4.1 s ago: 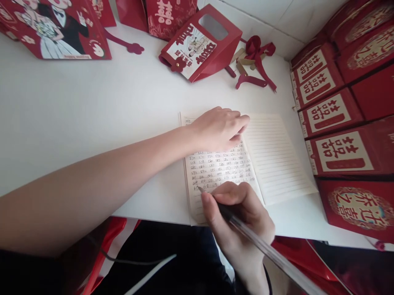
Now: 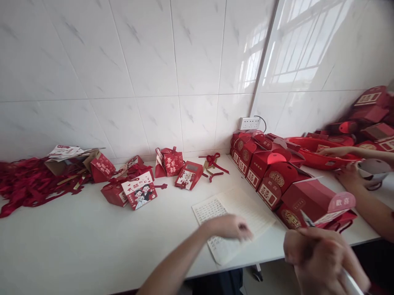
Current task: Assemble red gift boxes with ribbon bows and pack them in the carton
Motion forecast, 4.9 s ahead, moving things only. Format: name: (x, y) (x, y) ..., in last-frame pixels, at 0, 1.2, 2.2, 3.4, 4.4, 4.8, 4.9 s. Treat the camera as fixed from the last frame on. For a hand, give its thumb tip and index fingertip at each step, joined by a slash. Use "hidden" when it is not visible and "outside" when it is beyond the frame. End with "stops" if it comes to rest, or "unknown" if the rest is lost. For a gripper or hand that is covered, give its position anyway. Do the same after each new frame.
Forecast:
clear pen with black grip: (329, 250) (243, 216) stops
red triangular gift box with window and white cartoon flap: (189, 175) (186, 199) (195, 244) (192, 250) stops
left hand: (250, 232)/(246, 230) (180, 190)/(179, 191) (188, 224)/(189, 222) (185, 220)/(190, 215) (185, 227)/(191, 215) stops
right hand: (309, 232)/(289, 230) (194, 198)/(195, 184) (196, 214)/(194, 218) (194, 224)/(192, 218) (194, 224)/(193, 229) stops

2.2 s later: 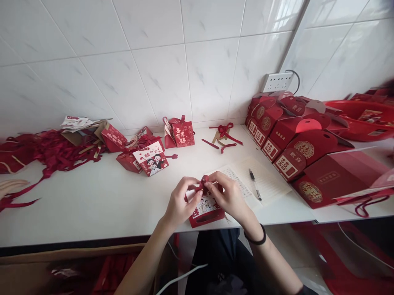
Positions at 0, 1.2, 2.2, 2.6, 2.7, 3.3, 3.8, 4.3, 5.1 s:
red triangular gift box with window and white cartoon flap: (205, 206) (202, 213) stops
right hand: (207, 182)/(205, 186) (205, 191)/(203, 185) (205, 191)/(204, 195) stops

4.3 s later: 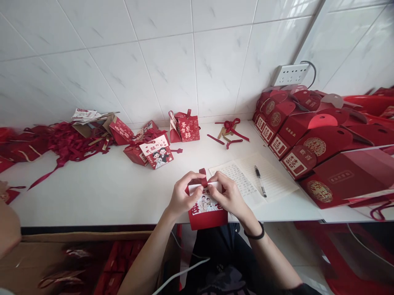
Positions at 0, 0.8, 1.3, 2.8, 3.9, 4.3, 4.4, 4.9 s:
red triangular gift box with window and white cartoon flap: (207, 206) (207, 206) (207, 207) (207, 207) (208, 208) (202, 209) (196, 205) (181, 199)
left hand: (202, 186)/(205, 179) (201, 186)/(203, 180) (201, 186)/(205, 178) (200, 186)/(201, 179) (201, 188)/(207, 185) (197, 186)/(201, 183) (190, 184)/(194, 181) (176, 181)/(180, 178)
right hand: (210, 185)/(209, 188) (211, 185)/(209, 188) (211, 184)/(210, 189) (210, 186)/(210, 188) (211, 186)/(210, 190) (204, 184)/(203, 188) (197, 182)/(197, 186) (182, 179)/(182, 182)

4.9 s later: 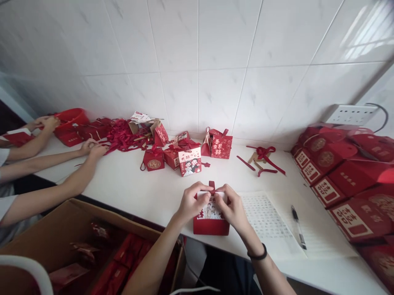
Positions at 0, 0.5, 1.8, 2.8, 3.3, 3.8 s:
clear pen with black grip: (299, 227) (299, 227) (299, 227) (299, 227) (297, 226) (303, 218)
red triangular gift box with window and white cartoon flap: (211, 213) (216, 197) (250, 199) (253, 199) (261, 198) (296, 218)
left hand: (209, 194)/(213, 192) (211, 179)/(213, 173) (226, 215)/(219, 180) (234, 196)/(248, 202) (247, 196)/(262, 198) (273, 233)/(277, 218)
right hand: (216, 193)/(214, 197) (221, 179)/(219, 182) (279, 194)/(274, 189) (294, 183)/(289, 191) (295, 215)/(288, 204) (303, 221)/(293, 214)

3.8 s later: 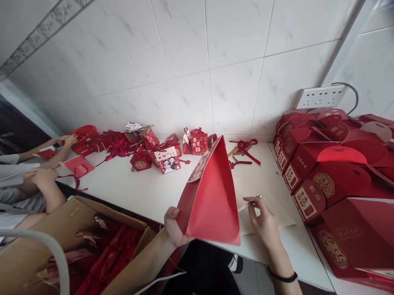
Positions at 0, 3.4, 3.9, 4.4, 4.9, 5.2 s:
clear pen with black grip: (251, 202) (246, 215) (262, 229) (241, 234) (245, 226) (242, 224)
right hand: (251, 205)/(246, 200) (238, 202)/(244, 201) (242, 207)/(245, 211) (217, 213)/(223, 217) (221, 215)/(228, 228) (222, 216)/(228, 228)

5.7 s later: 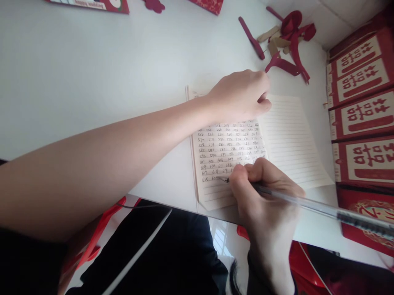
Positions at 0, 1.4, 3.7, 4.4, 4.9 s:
clear pen with black grip: (305, 202) (273, 193) hidden hidden hidden
red gift box with bride and groom picture: (89, 5) outside hidden hidden hidden
right hand: (239, 170)/(256, 199) (273, 170)/(252, 175) unknown

